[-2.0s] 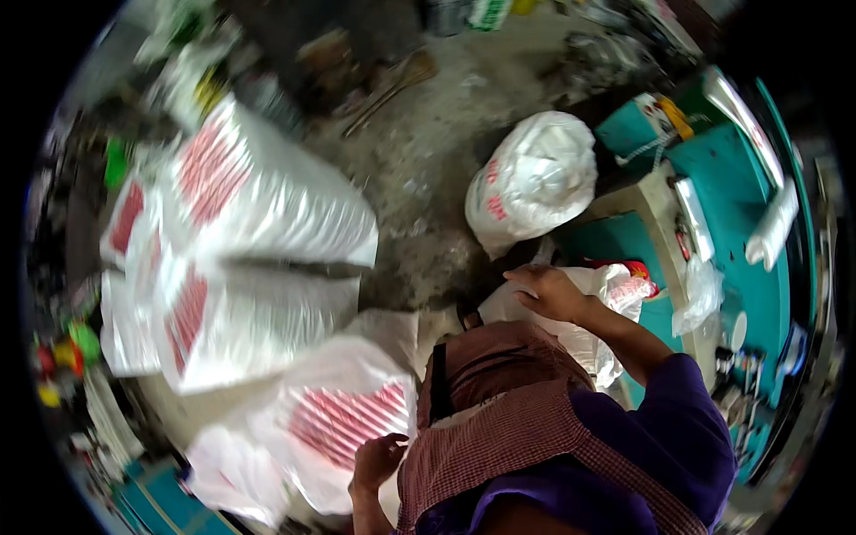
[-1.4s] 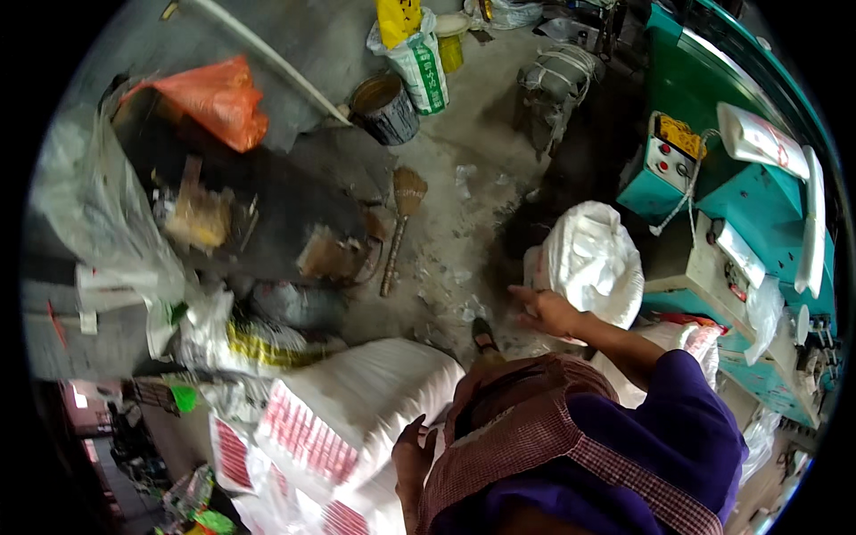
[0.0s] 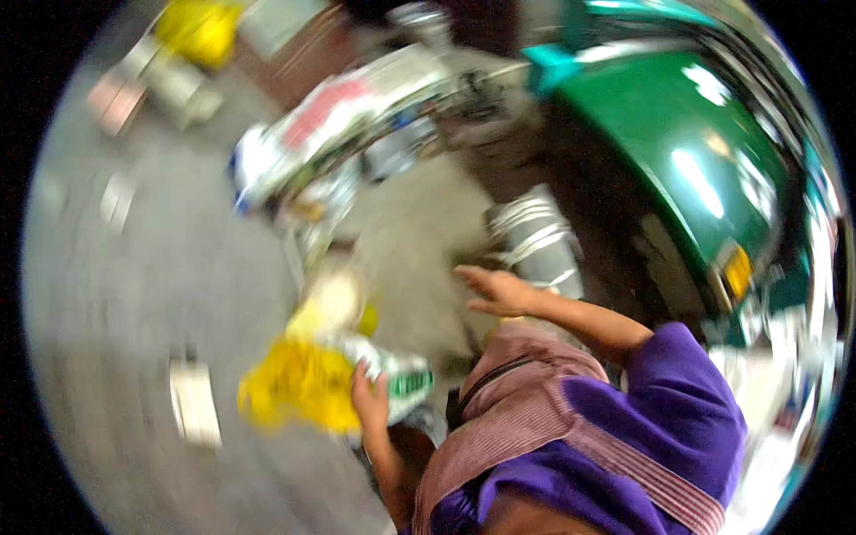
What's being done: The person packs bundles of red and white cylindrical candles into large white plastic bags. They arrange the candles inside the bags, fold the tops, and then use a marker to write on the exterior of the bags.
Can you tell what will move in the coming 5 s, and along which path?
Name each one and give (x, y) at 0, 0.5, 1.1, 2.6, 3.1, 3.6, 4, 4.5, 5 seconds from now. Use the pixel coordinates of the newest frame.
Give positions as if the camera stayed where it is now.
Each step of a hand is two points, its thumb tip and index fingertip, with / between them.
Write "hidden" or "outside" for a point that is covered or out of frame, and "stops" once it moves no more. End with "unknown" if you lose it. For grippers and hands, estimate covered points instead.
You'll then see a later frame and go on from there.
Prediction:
bundle of red and white rolls: (322, 114) (322, 114) (322, 114) (361, 108) (360, 62) (488, 209) (661, 421) (737, 477) (772, 478)
left hand: (380, 378)/(362, 363) (324, 244)/(317, 233) (314, 183)/(315, 185) (342, 135)/(344, 144) (343, 83)/(357, 71) (483, 196)/(513, 195) (605, 354)/(623, 350) (693, 435)/(705, 423) (738, 446)/(744, 425)
right hand: (471, 311)/(459, 272) (382, 175)/(384, 147) (405, 122)/(418, 113) (376, 130)/(394, 121) (381, 90)/(419, 76) (468, 299)/(514, 345) (551, 434)/(571, 472) (643, 492)/(649, 508) (709, 490)/(717, 495)

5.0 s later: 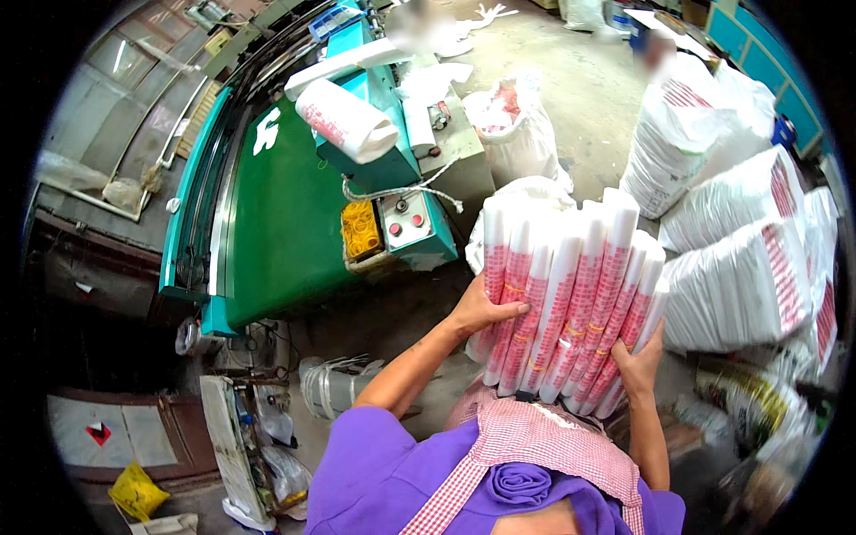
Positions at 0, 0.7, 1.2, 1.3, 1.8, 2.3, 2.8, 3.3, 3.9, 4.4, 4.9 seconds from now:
bundle of red and white rolls: (567, 305) (651, 82) (675, 36) (686, 37) (700, 47) (695, 46) (687, 85) (702, 86) (711, 79) (716, 73) (720, 74)
large white sack of rolls: (675, 140) (675, 140) (675, 140) (675, 140) (675, 140) (675, 140) (675, 140) (675, 140) (684, 187) (687, 187) (702, 159)
left hand: (527, 308)/(523, 267) (602, 97)/(585, 83) (645, 24)/(640, 19) (659, 26)/(657, 23) (680, 36)/(686, 40) (685, 44)/(690, 48) (687, 99)/(698, 114) (703, 105)/(711, 115) (709, 105)/(716, 117) (733, 129)/(734, 131) (719, 89)/(721, 91)
right hand: (618, 337)/(655, 304) (673, 128)/(687, 114) (684, 76)/(702, 83) (690, 77)/(709, 89) (680, 76)/(703, 100) (672, 77)/(689, 103) (663, 116)/(666, 148) (696, 133)/(709, 159) (719, 106)/(720, 115) (718, 106)/(722, 113) (723, 104)/(728, 113)

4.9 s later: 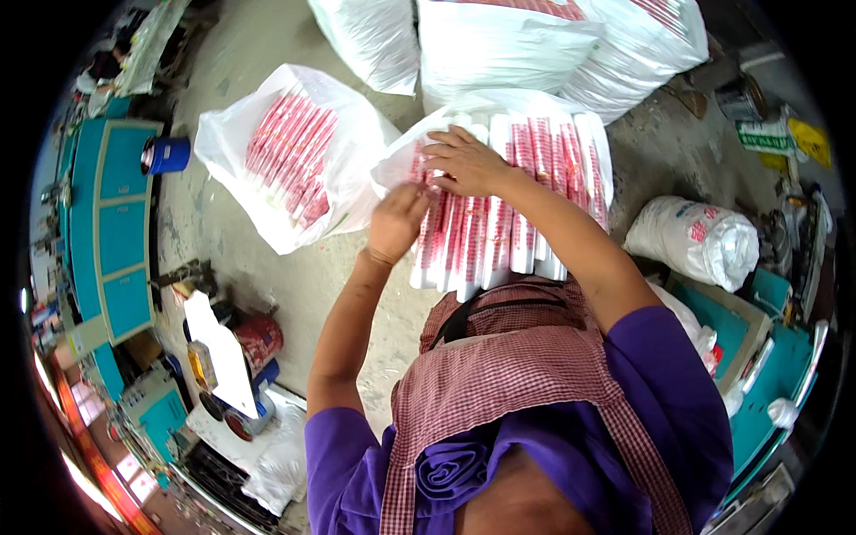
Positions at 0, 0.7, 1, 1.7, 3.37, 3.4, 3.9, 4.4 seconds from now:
bundle of red and white rolls: (508, 203) (509, 182) (520, 178) (510, 180) (511, 171) (509, 172) (532, 163) (466, 174)
large white sack of rolls: (492, 167) (508, 177) (514, 191) (498, 182) (508, 183) stops
left hand: (420, 205)/(426, 198) (424, 276)/(428, 254) (422, 281)/(421, 274) (473, 287)/(477, 266) (509, 229)/(497, 193) (510, 231)/(502, 194) (468, 215)/(429, 176) (431, 195)/(405, 169)
right hand: (437, 180)/(431, 165) (446, 295)/(429, 275) (442, 262)/(419, 233) (540, 257)/(571, 217) (533, 220)/(582, 180) (534, 220)/(582, 180) (544, 222)/(571, 182) (587, 199)/(601, 169)

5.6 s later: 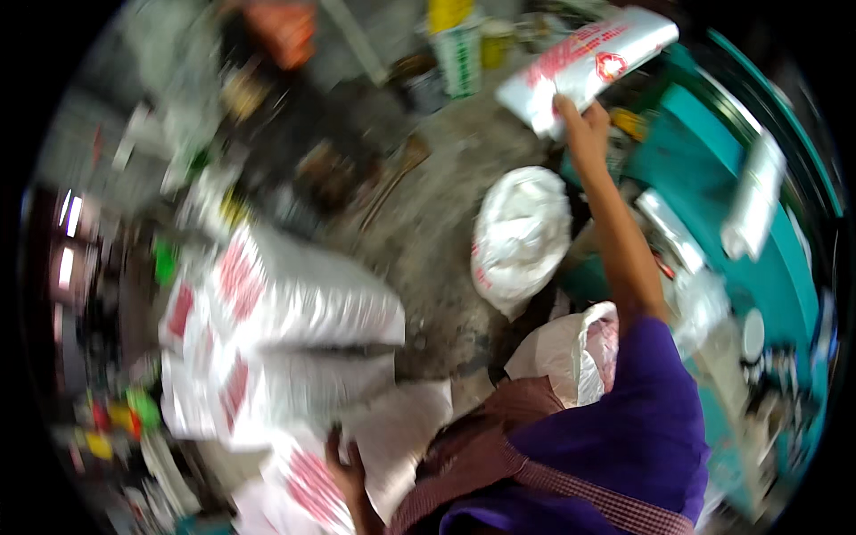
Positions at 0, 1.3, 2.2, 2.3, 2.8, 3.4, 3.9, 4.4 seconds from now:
stack of flat white plastic bags: (588, 67) outside (306, 504) (305, 508) (315, 511) (313, 515) (303, 510) (305, 509)
left hand: (351, 442)/(336, 428) (338, 534)/(312, 508) (341, 508)/(319, 517) (357, 494)/(323, 500) (360, 527)/(345, 527) (356, 532)/(353, 529) (373, 516)/(377, 510) (363, 527)/(367, 520)
right hand: (558, 100)/(555, 100) (247, 472)/(243, 471) (334, 456)/(324, 442) (330, 455)/(311, 435) (343, 466)/(311, 457) (332, 446)/(315, 437) (297, 427)/(285, 428) (296, 439)/(297, 420)

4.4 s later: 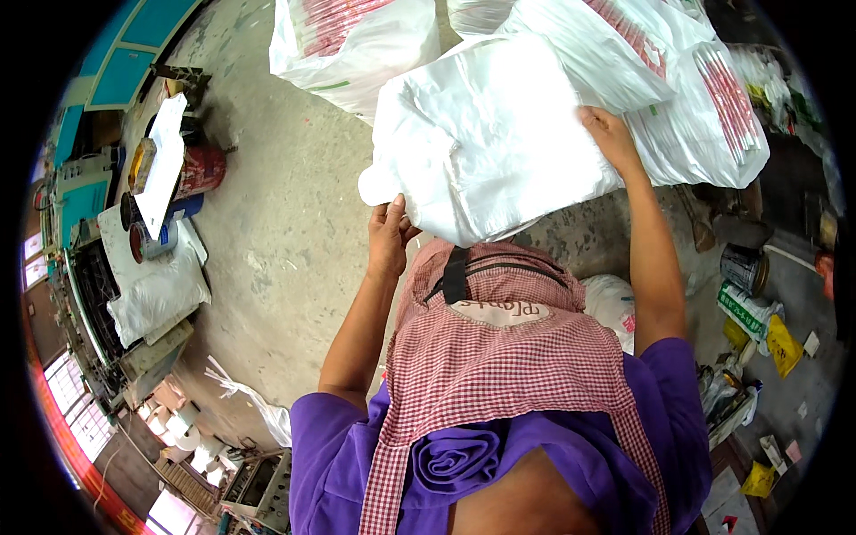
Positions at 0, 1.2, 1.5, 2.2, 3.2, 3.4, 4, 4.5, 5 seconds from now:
stack of flat white plastic bags: (488, 140) (462, 145) (470, 140) (274, 160) (528, 108) (471, 148) (459, 157) (479, 166) (475, 156)
single white bag with red print: hidden hidden hidden hidden hidden hidden (483, 148) (613, 102) (599, 128)
left hand: (398, 195)/(404, 192) (357, 170)/(376, 162) (506, 151)/(484, 140) (184, 180)/(188, 149) (356, 88)/(363, 55) (383, 203)/(377, 172) (384, 185)/(390, 179) (382, 182)/(389, 179) (400, 190)/(387, 181)
right hand: (574, 117)/(583, 111) (535, 174)/(546, 149) (548, 185)/(572, 152) (512, 207)/(519, 171) (641, 191)/(674, 153) (599, 208)/(595, 160) (470, 179)/(477, 180) (635, 138)/(618, 125) (656, 159)/(626, 136)

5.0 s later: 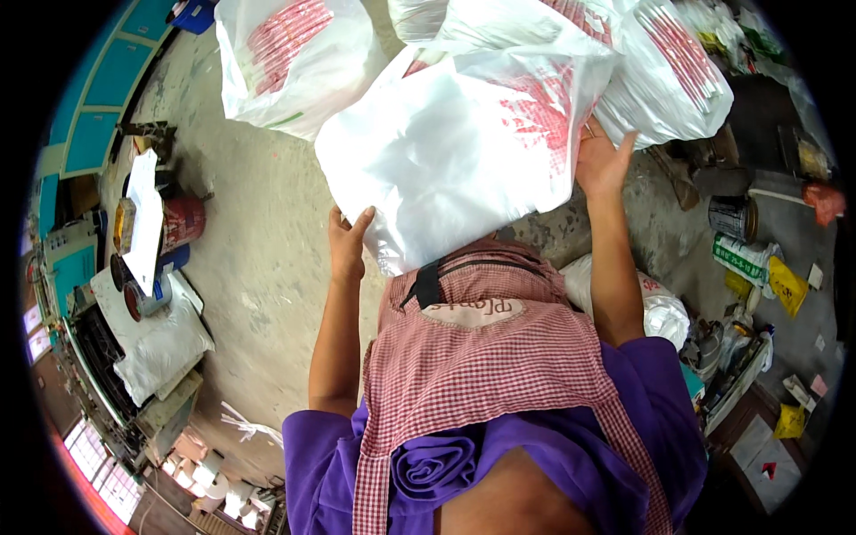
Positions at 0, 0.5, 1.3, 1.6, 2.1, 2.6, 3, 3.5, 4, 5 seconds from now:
stack of flat white plastic bags: (435, 160) (403, 163) (390, 133) (384, 118) (404, 129) (391, 95) (490, 373) (463, 123) (462, 131) (461, 131)
single white bag with red print: (551, 107) (649, 126) (662, 310) (646, 397) (618, 452) hidden hidden hidden hidden hidden
left hand: (368, 208)/(355, 201) (286, 214)/(297, 200) (226, 186)/(237, 175) (246, 142)/(255, 125) (319, 55)/(336, 16) unknown
right hand: (615, 126)/(580, 109) (695, 145)/(694, 143) (699, 357)/(699, 345) (663, 439)/(668, 433) (618, 482)/(622, 476) (606, 402)/(613, 403) (516, 338)/(620, 253) (518, 184)/(520, 177) (535, 231)/(544, 196) (527, 239)/(514, 233)

